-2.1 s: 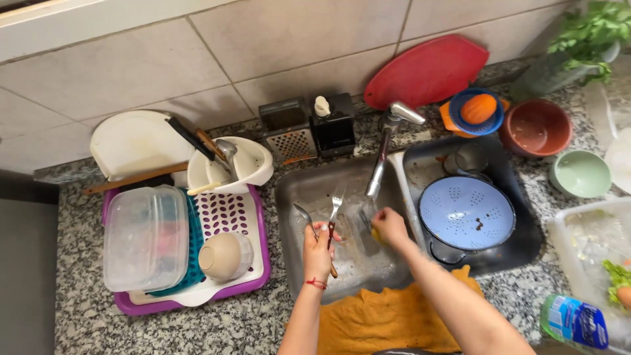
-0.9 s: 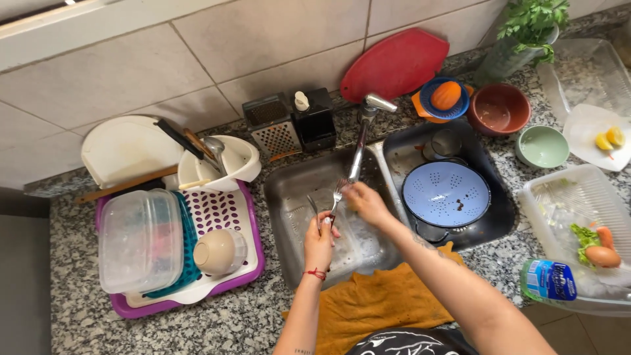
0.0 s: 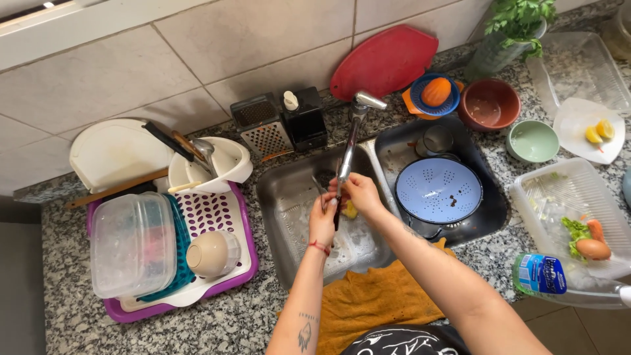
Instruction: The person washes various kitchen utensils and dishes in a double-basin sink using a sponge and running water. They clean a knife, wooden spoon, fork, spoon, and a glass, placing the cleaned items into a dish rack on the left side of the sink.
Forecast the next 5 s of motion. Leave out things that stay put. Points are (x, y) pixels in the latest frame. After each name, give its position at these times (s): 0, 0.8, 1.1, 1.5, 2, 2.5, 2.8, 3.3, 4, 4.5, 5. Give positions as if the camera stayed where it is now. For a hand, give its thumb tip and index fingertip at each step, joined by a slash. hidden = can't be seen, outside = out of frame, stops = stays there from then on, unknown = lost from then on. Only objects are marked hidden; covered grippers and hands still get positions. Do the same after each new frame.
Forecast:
metal fork with dark red handle: (338, 207) (322, 191) (336, 187) (362, 209) (331, 182) (322, 187) (192, 165) (206, 173) stops
metal spoon with wooden handle: (323, 193) (274, 173) (315, 168) (339, 212) (319, 182) (308, 175) (177, 159) (201, 152) stops
yellow sponge: (349, 210) (349, 210) (349, 210) (349, 210) (349, 210) (349, 210) (349, 210) (349, 210) (345, 214) (366, 224) (380, 238)
left hand: (336, 201)/(336, 195) (299, 173)/(299, 169) (326, 172)/(330, 174) (348, 203)/(355, 213) (336, 186)/(335, 185) (319, 181)/(313, 184) (196, 157)/(192, 160) (193, 166)/(170, 155) (311, 262)/(315, 258) (342, 273)/(346, 270) (372, 264)/(364, 242)
right hand: (332, 183)/(331, 184) (335, 199)/(339, 210) (344, 184)/(345, 198) (344, 193)/(349, 198) (327, 175)/(323, 177) (320, 201)/(320, 199) (317, 176)/(314, 181) (327, 174)/(327, 190) (362, 227)/(349, 215) (368, 233)/(365, 218) (381, 238)/(375, 228)

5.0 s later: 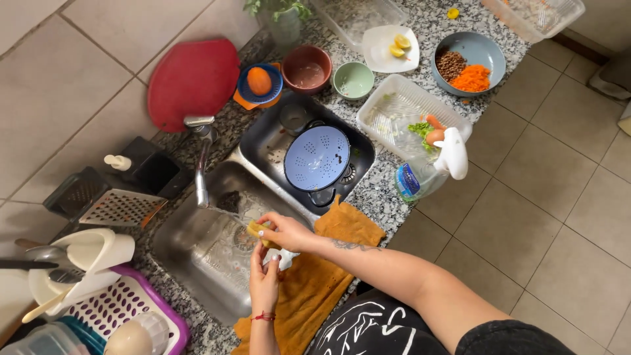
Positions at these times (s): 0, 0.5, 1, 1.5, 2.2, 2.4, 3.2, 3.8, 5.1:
yellow sponge: (261, 233) (289, 147) (286, 133) (233, 211) (210, 240) (202, 248) (211, 246) (201, 226) (201, 226)
clear drinking glass: (294, 117) (294, 117) (293, 121) (241, 212) (234, 239) (228, 237) (238, 248) (220, 263) (215, 234)
dark steel wool scourer: (228, 201) (228, 201) (228, 201) (228, 201) (228, 201) (228, 201) (228, 201) (227, 204) (230, 238)
left hand: (273, 257)/(261, 241) (266, 272)/(267, 265) (263, 254)/(263, 250) (235, 210)/(226, 202) (241, 237)/(222, 227) (241, 257)/(213, 233) (246, 251)/(229, 241) (190, 257)/(218, 248) (219, 249)/(199, 221)
right hand: (260, 233)/(257, 226) (288, 152)/(291, 137) (295, 135)/(294, 130) (250, 199)/(243, 194) (206, 218)/(235, 226) (196, 231)/(218, 242) (203, 237)/(228, 241) (239, 211)/(220, 209) (234, 247)/(214, 245)

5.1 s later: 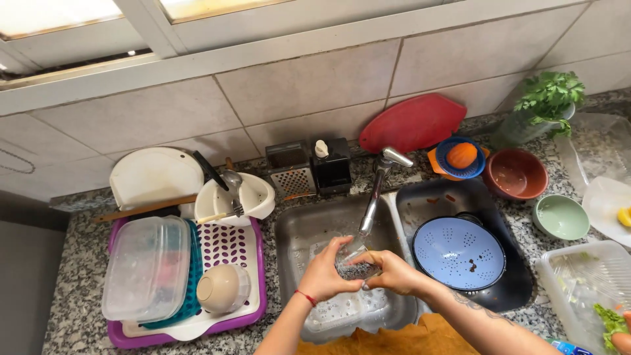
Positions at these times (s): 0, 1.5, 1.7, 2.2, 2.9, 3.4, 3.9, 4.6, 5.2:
clear drinking glass: (353, 260) (346, 246) (338, 244) (341, 249) (354, 260) (354, 259) (354, 258) (356, 276) (352, 265)
dark steel wool scourer: (353, 268) (344, 251) (336, 246) (343, 250) (352, 254) (352, 253) (351, 255) (359, 258) (351, 263)
left hand: (361, 283)/(352, 241) (334, 224)/(333, 234) (326, 224)/(334, 233) (325, 233)/(344, 246) (370, 279)/(348, 251) (370, 276)/(344, 244) (370, 275)/(350, 244) (366, 268)/(365, 263) (363, 283)/(341, 246)
right hand: (367, 287)/(350, 271) (352, 277)/(340, 261) (359, 277)/(344, 263) (357, 260)/(353, 254) (346, 231)/(358, 245) (347, 233)/(361, 248) (346, 235)/(356, 248) (352, 238)/(360, 252) (342, 244)/(356, 259)

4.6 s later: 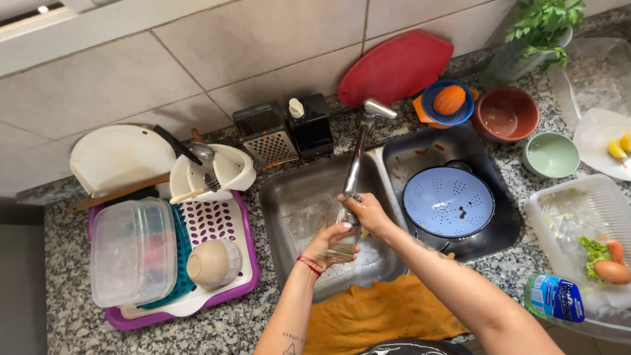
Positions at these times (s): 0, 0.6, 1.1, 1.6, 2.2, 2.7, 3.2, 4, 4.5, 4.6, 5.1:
clear drinking glass: (343, 235) (339, 225) (342, 219) (335, 212) (335, 216) (330, 206) (325, 210) (330, 202) (328, 211) (339, 207) (342, 200)
dark steel wool scourer: (346, 217) (338, 223) (341, 221) (342, 206) (328, 215) (325, 211) (322, 211) (350, 199) (355, 210) hidden hidden
left hand: (351, 227)/(352, 221) (350, 242)/(326, 207) (358, 240)/(341, 213) (325, 208)/(318, 199) (320, 189)/(326, 194) (317, 187)/(317, 195) (307, 191)/(311, 197) (321, 195)/(311, 192) (309, 189)/(313, 189) (326, 188)/(331, 191) (363, 189)/(363, 180)
right hand: (337, 198)/(346, 211) (327, 206)/(343, 219) (334, 200)/(345, 213) (336, 211)/(338, 205) (329, 218)/(320, 210) (342, 224)/(333, 227) (329, 222)/(319, 201) (329, 218)/(337, 196) (341, 226)/(341, 203) (336, 229)/(327, 205) (353, 218)/(338, 215)

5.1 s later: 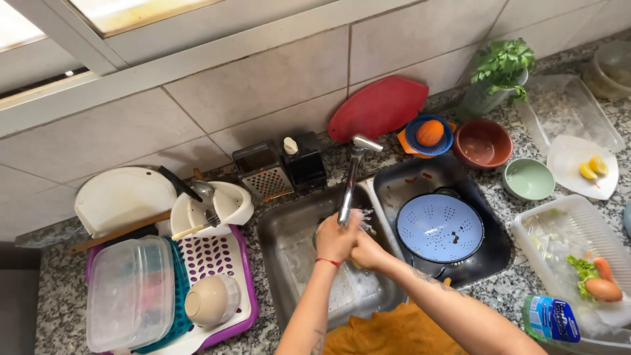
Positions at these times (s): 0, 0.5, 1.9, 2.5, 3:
clear drinking glass: (337, 235) (323, 234) (328, 237) (356, 234) (301, 245)
left hand: (356, 223)/(356, 214) (318, 242)/(313, 227) (329, 242)/(322, 229) (331, 226)/(353, 229) (316, 257)/(296, 227)
right hand: (348, 252)/(334, 250) (321, 235)/(316, 233) (343, 247)/(334, 230) (356, 259)/(356, 252) (329, 220)/(325, 227)

